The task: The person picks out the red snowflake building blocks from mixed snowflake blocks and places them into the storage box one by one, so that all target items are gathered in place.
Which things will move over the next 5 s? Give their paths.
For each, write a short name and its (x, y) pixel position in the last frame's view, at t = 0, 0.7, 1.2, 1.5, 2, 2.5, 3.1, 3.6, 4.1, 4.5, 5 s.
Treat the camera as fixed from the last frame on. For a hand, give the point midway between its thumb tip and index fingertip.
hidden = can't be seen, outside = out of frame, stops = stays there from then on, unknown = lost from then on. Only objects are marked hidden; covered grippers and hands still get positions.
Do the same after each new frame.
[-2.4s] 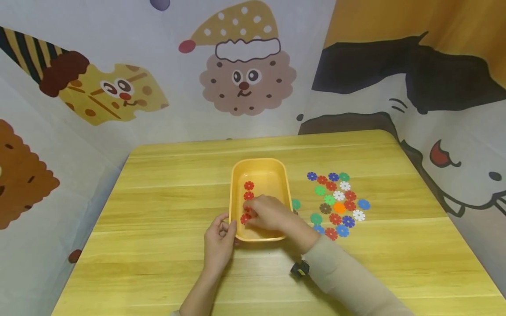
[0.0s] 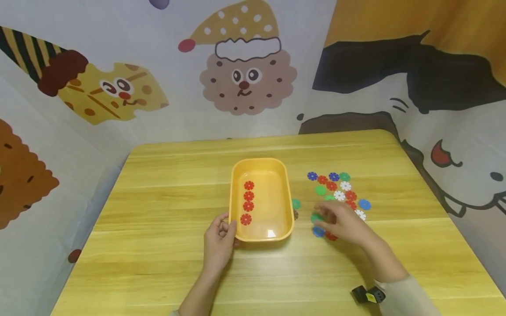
red snowflake block: (331, 235) (331, 235) (331, 231) (331, 231) (330, 231) (329, 228) (309, 210) (281, 213) (263, 215) (252, 218) (246, 232)
right hand: (315, 218) (328, 237) (332, 237) (332, 236) (329, 236) (326, 233) (306, 213) (279, 218) (260, 221) (250, 223) (246, 232)

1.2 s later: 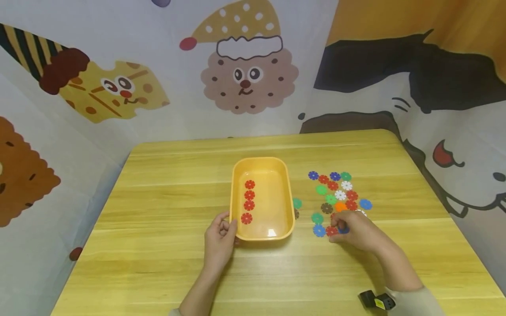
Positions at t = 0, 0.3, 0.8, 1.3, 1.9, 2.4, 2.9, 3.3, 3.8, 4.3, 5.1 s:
red snowflake block: (332, 231) (332, 231) (331, 230) (330, 227) (310, 210) (282, 213) (264, 214) (253, 217) (247, 231) stops
right hand: (333, 237) (333, 236) (330, 236) (327, 233) (307, 212) (279, 217) (261, 220) (251, 222) (247, 231) (256, 206) (288, 183)

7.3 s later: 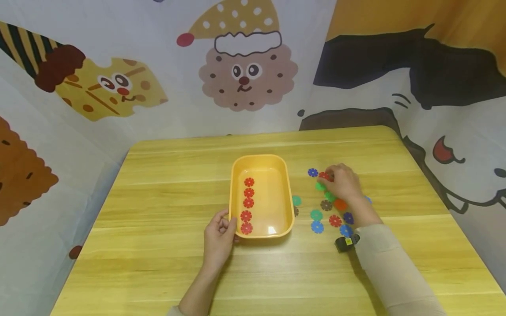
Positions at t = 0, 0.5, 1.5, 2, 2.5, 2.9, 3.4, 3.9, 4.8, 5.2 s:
red snowflake block: (323, 176) (324, 176) (322, 179) (316, 175) (302, 172) (286, 173) (274, 172) (265, 174) (265, 180) (264, 182)
right hand: (324, 176) (324, 176) (320, 180) (314, 176) (301, 172) (285, 173) (272, 173) (263, 175) (262, 179) (265, 173)

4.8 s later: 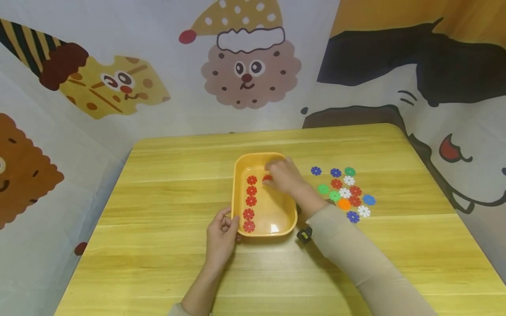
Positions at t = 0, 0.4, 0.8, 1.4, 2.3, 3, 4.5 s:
red snowflake block: (337, 183) (337, 183) (337, 183) hidden hidden (337, 183) (324, 175)
right hand: (265, 177) (268, 171) (283, 168) (302, 172) (334, 174) (337, 184) (322, 175)

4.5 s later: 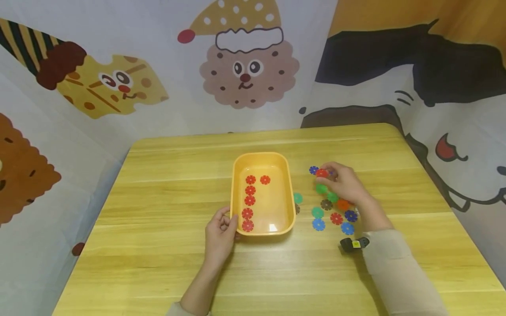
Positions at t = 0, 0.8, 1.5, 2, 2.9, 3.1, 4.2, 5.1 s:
red snowflake block: (322, 174) (297, 175) (283, 174) (273, 173) (264, 184) (265, 184) (265, 191) (265, 191)
right hand: (320, 175) (295, 177) (282, 176) (272, 175) (262, 187) (263, 187) (283, 170) (316, 173)

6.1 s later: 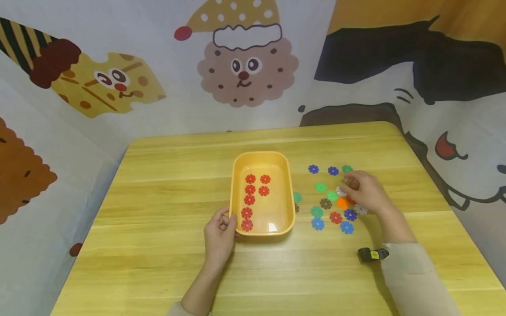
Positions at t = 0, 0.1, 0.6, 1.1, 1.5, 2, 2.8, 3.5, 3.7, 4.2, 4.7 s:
red snowflake block: (353, 189) (353, 189) (353, 189) (354, 189) (354, 189) (355, 189) (341, 178) (314, 180) (309, 179) (297, 180) (282, 185)
right hand: (344, 182) (346, 183) (353, 189) (352, 191) (355, 189) (355, 192) (341, 180) (314, 181) (309, 181) (296, 182) (282, 187)

